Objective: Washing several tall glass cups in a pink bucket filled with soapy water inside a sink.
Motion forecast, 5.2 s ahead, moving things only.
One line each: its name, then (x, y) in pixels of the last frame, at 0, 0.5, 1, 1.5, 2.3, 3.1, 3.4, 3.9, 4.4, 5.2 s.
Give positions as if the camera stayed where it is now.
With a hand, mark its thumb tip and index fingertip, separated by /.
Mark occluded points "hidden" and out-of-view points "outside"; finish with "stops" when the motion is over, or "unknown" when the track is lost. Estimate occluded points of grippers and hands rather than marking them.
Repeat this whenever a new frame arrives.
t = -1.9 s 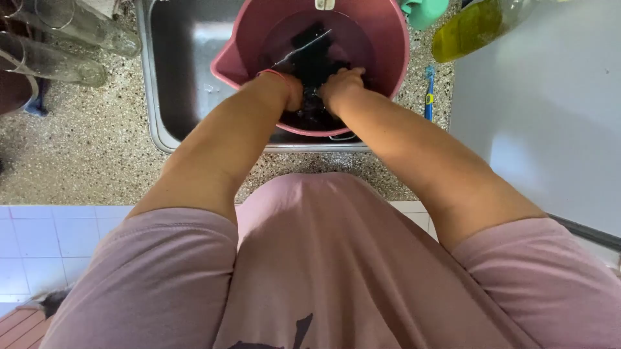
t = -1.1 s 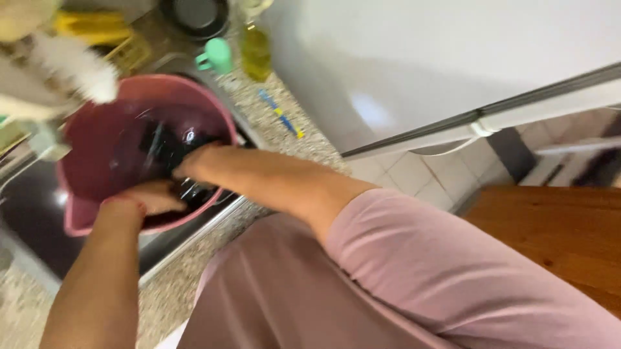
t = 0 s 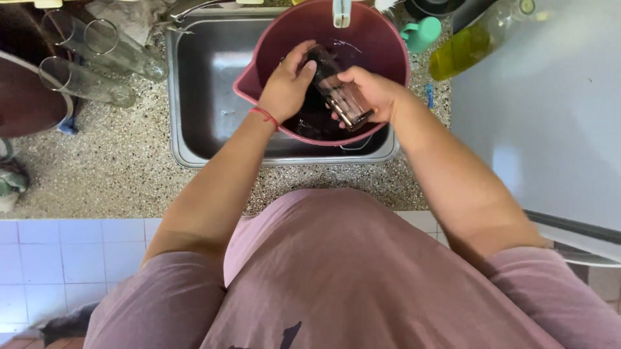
tall clear drinking glass: (339, 89) (338, 89) (339, 92) (339, 92) (342, 92) (317, 120) (316, 124) (321, 126) (325, 123) (357, 99)
left hand: (312, 64)/(315, 43) (313, 43)/(323, 57) (314, 46)/(313, 70) (325, 66)/(326, 47) (331, 74)/(326, 43) (293, 109)/(293, 114) (301, 111)/(298, 113) (306, 124)/(299, 119) (314, 133)/(303, 120) (325, 121)/(332, 92)
right hand: (340, 76)/(327, 100) (338, 86)/(326, 73) (320, 109)/(331, 68) (326, 108)/(326, 71) (337, 99)/(325, 78) (324, 135)/(312, 110) (327, 138)/(316, 113) (334, 134)/(319, 116) (337, 130)/(320, 113) (338, 87)/(350, 111)

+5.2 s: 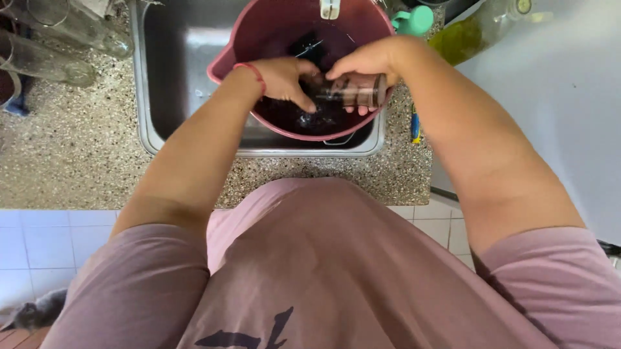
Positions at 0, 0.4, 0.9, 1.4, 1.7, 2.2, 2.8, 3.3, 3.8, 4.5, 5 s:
tall clear drinking glass: (346, 90) (326, 67) (327, 65) (327, 65) (335, 63) (331, 72) (331, 72) (331, 73) (331, 72) (331, 71) (324, 76)
left hand: (312, 112)/(320, 80) (316, 65)/(297, 13) (315, 44)/(306, 21) (316, 51)/(303, 24) (339, 80)/(314, 16) (332, 52)/(317, 19) (338, 80)/(309, 5) (344, 84)/(318, 12) (345, 93)/(311, 4) (337, 77)/(308, 9) (326, 64)/(305, 31)
right hand: (327, 76)/(338, 102) (331, 46)/(313, 66) (341, 44)/(316, 46) (339, 50)/(316, 43) (352, 47)/(328, 40) (352, 45)/(311, 79) (350, 44)/(306, 73) (351, 46)/(306, 70) (351, 46)/(304, 70) (349, 47)/(310, 69) (340, 51)/(301, 76)

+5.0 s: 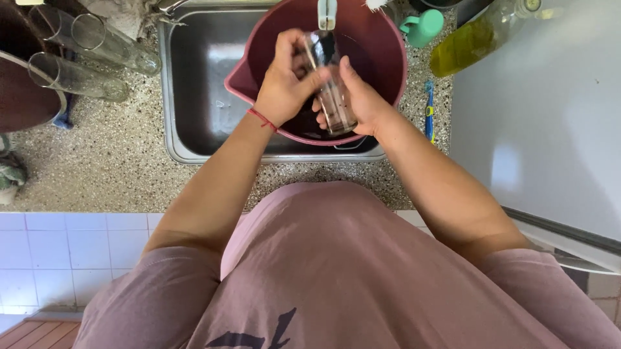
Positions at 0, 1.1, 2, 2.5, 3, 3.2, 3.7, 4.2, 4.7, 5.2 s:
tall clear drinking glass: (330, 84) (326, 87) (322, 91) (315, 90) (318, 116) (318, 121) (322, 117) (322, 119) (324, 103) (332, 70)
left hand: (330, 73)/(309, 43) (322, 73)/(311, 48) (317, 64)/(306, 54) (303, 59)/(280, 75) (308, 103)/(303, 109) (316, 99)/(306, 102) (316, 96)/(299, 89) (314, 93)/(340, 57) (302, 78)/(304, 63) (312, 95)/(320, 95)
right hand: (345, 60)/(309, 85) (335, 66)/(315, 90) (320, 77)/(311, 76) (311, 108)/(315, 91) (332, 131)/(322, 106) (334, 135)/(321, 115) (336, 129)/(319, 111) (341, 129)/(315, 107) (344, 119)/(333, 98) (349, 92)/(352, 60)

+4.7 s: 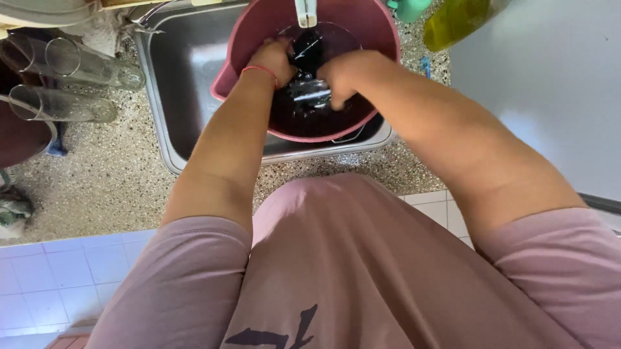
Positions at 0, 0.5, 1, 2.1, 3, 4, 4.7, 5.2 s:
tall clear drinking glass: (318, 94) (322, 58) (326, 63) (295, 65) (310, 100) (320, 90) (316, 76) (318, 74)
left hand: (292, 69)/(292, 53) (304, 85)/(313, 83) (291, 68)/(301, 61) (305, 81)/(292, 43) (264, 98)/(271, 102) (275, 91)/(286, 87) (288, 40)/(289, 67) (299, 44)/(303, 60)
right hand: (341, 109)/(326, 87) (343, 80)/(342, 44) (318, 81)/(326, 58) (325, 53)/(313, 43) (333, 116)/(308, 94) (323, 109)/(324, 75) (303, 102)/(307, 66) (304, 100)/(315, 67)

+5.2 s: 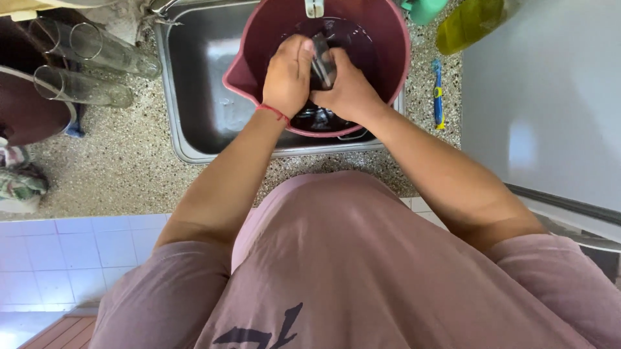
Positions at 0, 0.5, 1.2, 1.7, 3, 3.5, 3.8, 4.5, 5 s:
tall clear drinking glass: (324, 72) (325, 72) (324, 73) (322, 74) (321, 78) (321, 75) (322, 75) (320, 82) (317, 109)
left hand: (306, 41)/(311, 58) (312, 68)/(308, 44) (301, 63)/(297, 75) (299, 69)/(306, 77) (300, 49)/(307, 60) (298, 67)/(309, 73) (303, 64)/(310, 72) (286, 85)/(304, 84) (293, 103)/(286, 102)
right hand: (309, 97)/(322, 65) (318, 94)/(328, 57) (316, 100)/(322, 65) (315, 100)/(321, 63) (311, 100)/(313, 71) (310, 99)/(315, 68) (310, 101)/(317, 66) (326, 110)/(324, 75) (340, 119)/(314, 97)

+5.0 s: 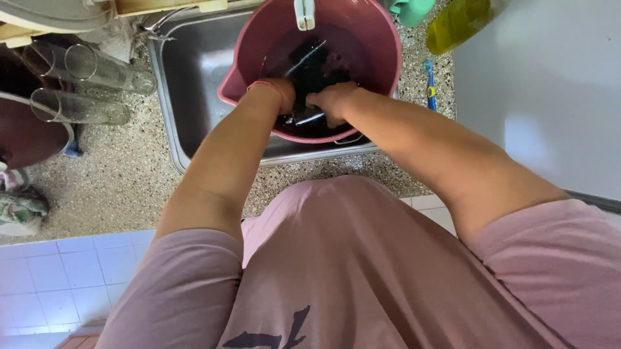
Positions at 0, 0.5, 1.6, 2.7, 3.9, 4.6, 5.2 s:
tall clear drinking glass: (312, 114) (314, 114) (327, 79) (313, 87) (315, 84) (313, 82) (308, 103)
left hand: (288, 110)/(281, 109) (295, 117)/(287, 112) (276, 69)/(290, 66) (283, 46)/(287, 68) (289, 44)/(299, 53) (296, 69)/(293, 50) (281, 103)/(287, 106)
right hand: (335, 123)/(308, 103) (331, 120)/(308, 105) (318, 90)/(311, 80) (307, 101)/(297, 70) (305, 98)/(305, 73) (303, 101)/(303, 71) (322, 124)/(307, 89)

